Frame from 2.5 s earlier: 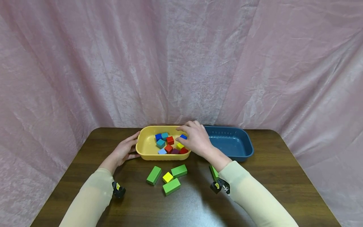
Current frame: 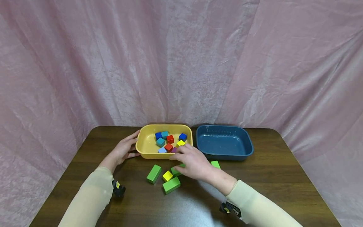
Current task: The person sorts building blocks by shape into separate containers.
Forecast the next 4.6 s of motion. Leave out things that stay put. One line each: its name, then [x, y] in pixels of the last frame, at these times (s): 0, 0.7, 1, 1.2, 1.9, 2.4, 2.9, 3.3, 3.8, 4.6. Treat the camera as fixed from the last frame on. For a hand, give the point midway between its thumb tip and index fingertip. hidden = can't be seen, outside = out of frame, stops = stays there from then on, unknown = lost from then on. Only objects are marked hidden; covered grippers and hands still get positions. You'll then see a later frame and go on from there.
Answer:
right hand: [170, 164] [168, 170] [167, 172] [167, 172] [167, 173] [167, 173] [167, 174] [167, 174] [166, 175] [163, 172]

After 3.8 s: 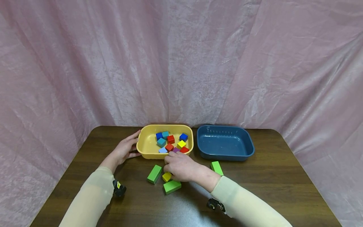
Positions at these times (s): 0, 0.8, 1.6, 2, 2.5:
yellow cube block: [167, 177] [164, 175] [164, 160] [165, 150] [165, 136]
right hand: [167, 175] [164, 172] [166, 158] [167, 149] [167, 136]

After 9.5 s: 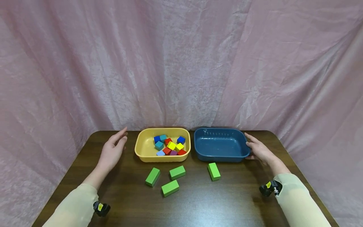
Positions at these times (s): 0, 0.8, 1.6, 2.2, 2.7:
green rectangular block: [170, 188] [170, 188] [170, 187] [172, 182] [178, 160]
left hand: [126, 131] [160, 179] [163, 189] [164, 184] [170, 160]

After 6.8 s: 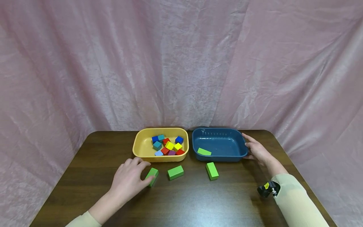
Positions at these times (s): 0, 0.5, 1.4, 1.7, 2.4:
green rectangular block: [151, 177] [151, 177] [152, 175] [158, 171] [180, 155]
left hand: [151, 171] [147, 183] [145, 178] [150, 175] [172, 157]

